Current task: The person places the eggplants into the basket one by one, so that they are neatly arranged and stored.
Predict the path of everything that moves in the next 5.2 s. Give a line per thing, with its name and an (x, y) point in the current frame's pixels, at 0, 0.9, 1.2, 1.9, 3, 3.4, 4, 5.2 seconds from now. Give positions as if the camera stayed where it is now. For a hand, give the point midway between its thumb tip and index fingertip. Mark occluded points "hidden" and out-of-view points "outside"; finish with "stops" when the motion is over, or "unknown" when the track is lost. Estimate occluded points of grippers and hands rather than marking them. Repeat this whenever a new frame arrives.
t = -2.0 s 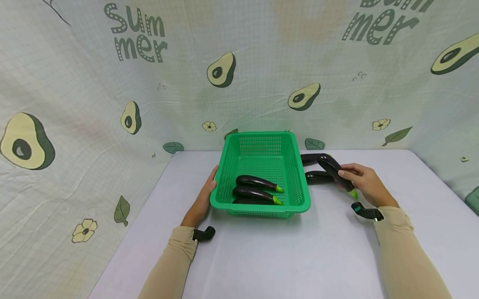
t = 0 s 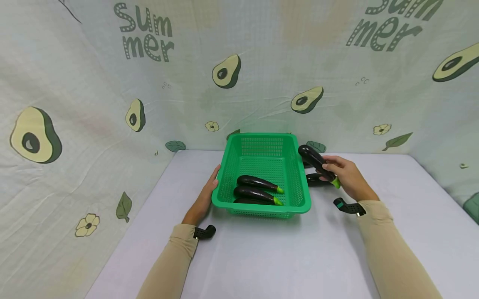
dark purple eggplant with green stem: (318, 163) (306, 153) (300, 151) (285, 149) (268, 152) (265, 152) (260, 157) (260, 166)
right hand: (325, 162) (312, 151) (307, 149) (290, 147) (272, 148) (270, 149) (264, 155) (262, 163)

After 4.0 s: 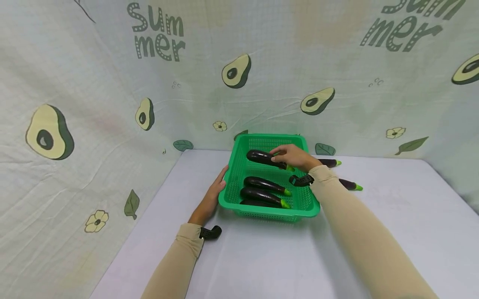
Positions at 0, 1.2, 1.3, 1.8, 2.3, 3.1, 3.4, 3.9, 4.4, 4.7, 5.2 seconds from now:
dark purple eggplant with green stem: (269, 159) (268, 168) (267, 168) (268, 169) (267, 172) (264, 177) stops
right hand: (272, 157) (270, 165) (270, 165) (269, 167) (269, 170) (270, 172) (270, 171) (270, 160) (294, 144) (308, 143) (319, 150)

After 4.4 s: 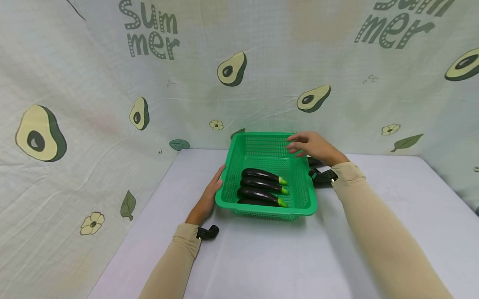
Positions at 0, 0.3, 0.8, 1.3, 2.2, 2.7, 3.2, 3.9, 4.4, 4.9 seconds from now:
right hand: (291, 142) (305, 141) (316, 148) (327, 154) (335, 166) (337, 172) (335, 178) (335, 180) (335, 177) (338, 176)

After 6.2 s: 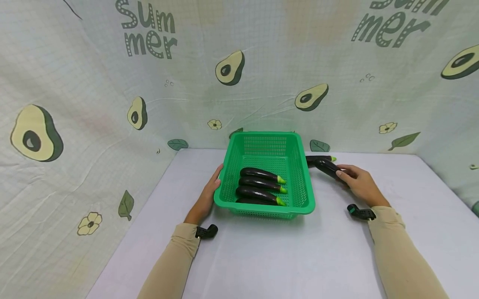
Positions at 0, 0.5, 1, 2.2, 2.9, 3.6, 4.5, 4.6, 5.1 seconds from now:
dark purple eggplant with green stem: (333, 171) (334, 171) (334, 172) (331, 167) (325, 163) (319, 162) (305, 155) (304, 153) (294, 151)
right hand: (342, 170) (344, 169) (344, 169) (339, 164) (332, 161) (326, 160) (313, 153) (312, 150) (301, 149)

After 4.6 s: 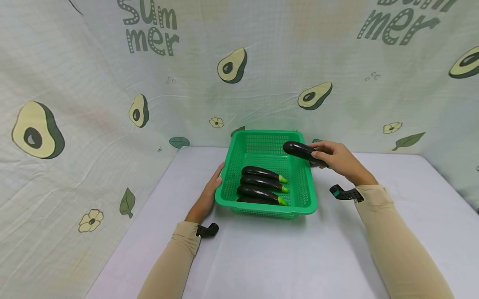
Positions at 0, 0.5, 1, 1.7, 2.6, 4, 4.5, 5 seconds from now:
dark purple eggplant with green stem: (306, 153) (296, 150) (288, 148) (275, 148) (266, 154) (265, 164) stops
right hand: (315, 150) (304, 148) (294, 145) (280, 145) (269, 151) (270, 159) (269, 157) (279, 140)

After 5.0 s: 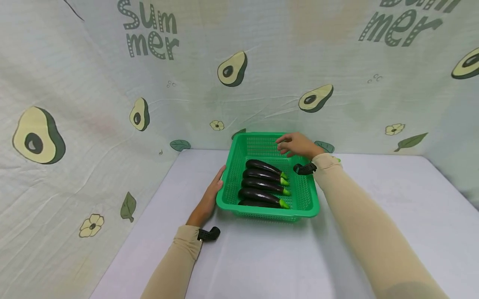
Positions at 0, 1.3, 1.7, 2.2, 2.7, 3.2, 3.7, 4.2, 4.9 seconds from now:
right hand: (280, 143) (316, 142) (323, 146) (327, 151) (321, 157) (318, 159) (316, 161) (320, 163) (322, 161)

